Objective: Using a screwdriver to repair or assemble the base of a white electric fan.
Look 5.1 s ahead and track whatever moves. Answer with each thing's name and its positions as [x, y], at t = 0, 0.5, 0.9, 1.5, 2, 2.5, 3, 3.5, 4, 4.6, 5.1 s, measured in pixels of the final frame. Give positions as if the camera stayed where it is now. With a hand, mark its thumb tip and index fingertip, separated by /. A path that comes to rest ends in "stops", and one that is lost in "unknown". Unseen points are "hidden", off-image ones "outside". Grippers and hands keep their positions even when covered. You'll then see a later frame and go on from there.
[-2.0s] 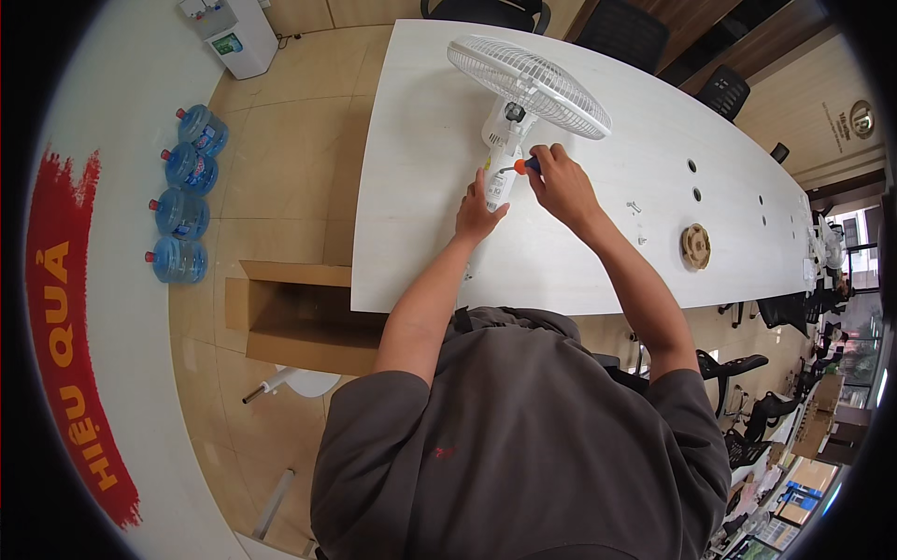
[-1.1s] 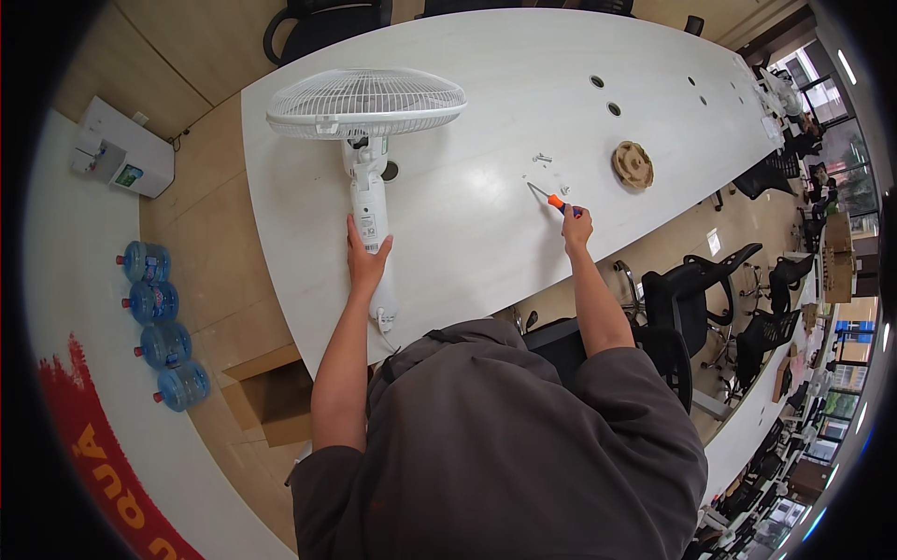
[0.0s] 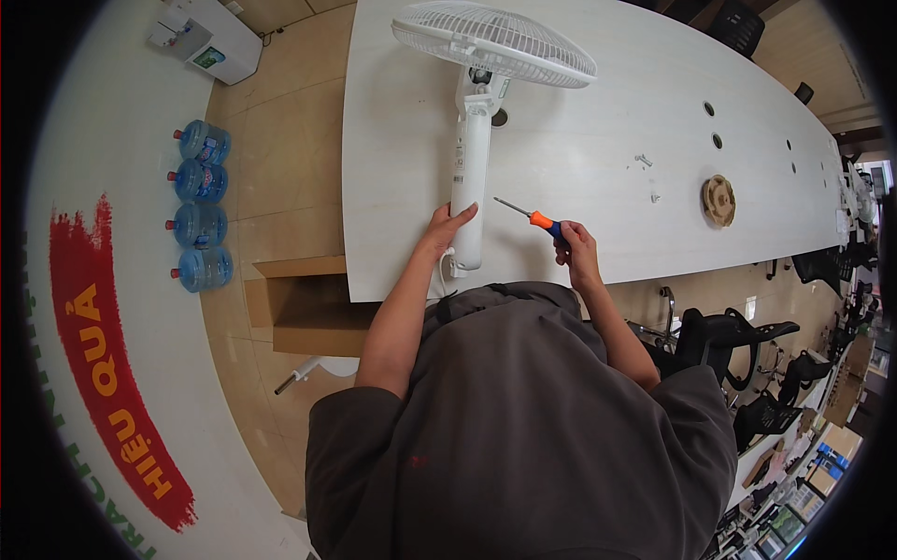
white electric fan: [476, 115] [483, 111] [491, 110] [492, 99] [490, 65] [493, 69] [490, 76] stops
orange and blue screwdriver: [541, 220] [558, 246] [576, 270] [556, 275] [543, 235] [536, 219] [515, 208] [494, 206] stops
left hand: [478, 208]/[471, 205] [509, 193]/[494, 206] [520, 197]/[498, 199] [517, 186]/[492, 177] [510, 146]/[482, 135] [511, 147]/[483, 139] [505, 155]/[475, 143] [487, 165]/[454, 145] [490, 199]/[467, 170] [475, 210]/[457, 170] [478, 217]/[460, 172]
right hand: [564, 223]/[558, 225] [586, 251]/[580, 250] [606, 279]/[603, 274] [573, 293]/[583, 281] [558, 251]/[571, 241] [547, 237]/[556, 222] [528, 220]/[523, 205] [505, 218]/[496, 202] [496, 213]/[507, 197] [486, 207]/[502, 183] [491, 212]/[506, 195]

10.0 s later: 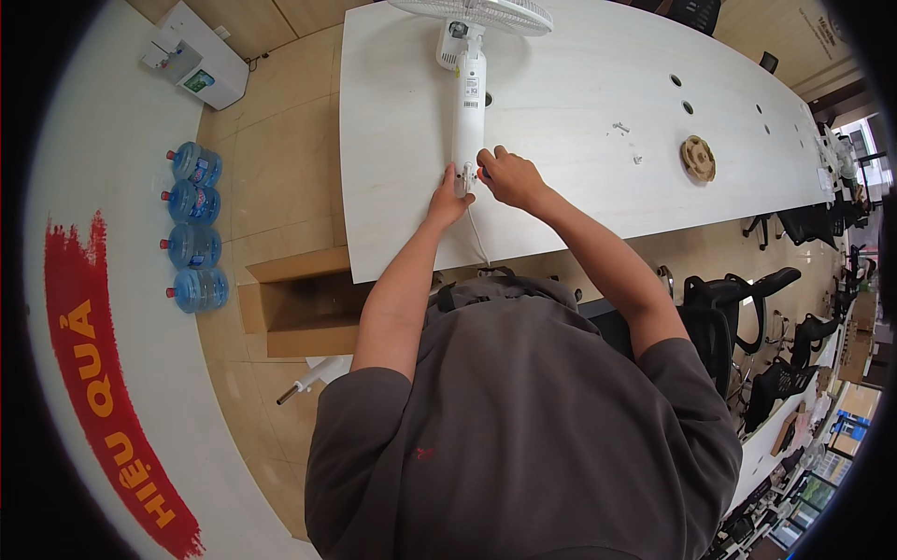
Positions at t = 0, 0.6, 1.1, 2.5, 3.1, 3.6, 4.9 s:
right hand: [482, 176]/[488, 163] [495, 179]/[493, 166] [502, 178]/[502, 165] [491, 184]/[495, 174] [496, 185]/[496, 168] [502, 189]/[498, 178] [493, 183]/[499, 174]

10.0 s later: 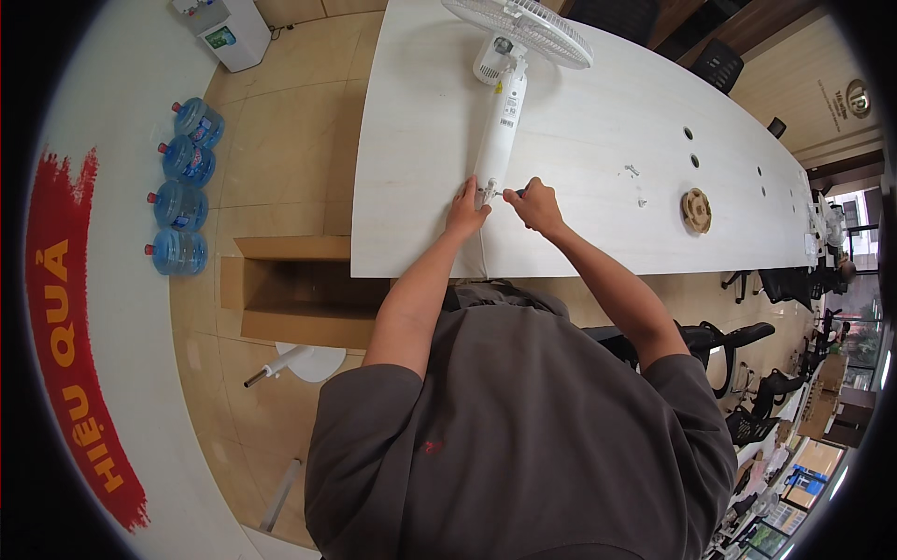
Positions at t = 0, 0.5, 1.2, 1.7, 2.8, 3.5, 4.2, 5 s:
left hand: [487, 208]/[471, 174] [486, 207]/[470, 174] [484, 206]/[467, 174] [483, 206]/[464, 178] [481, 202]/[465, 177] [480, 192]/[463, 173] stops
right hand: [506, 192]/[527, 195] [511, 205]/[507, 191] [511, 199]/[513, 197] [501, 186]/[533, 174] [509, 203]/[509, 179] [501, 198]/[495, 183] [489, 198]/[497, 182] [502, 195]/[503, 184]

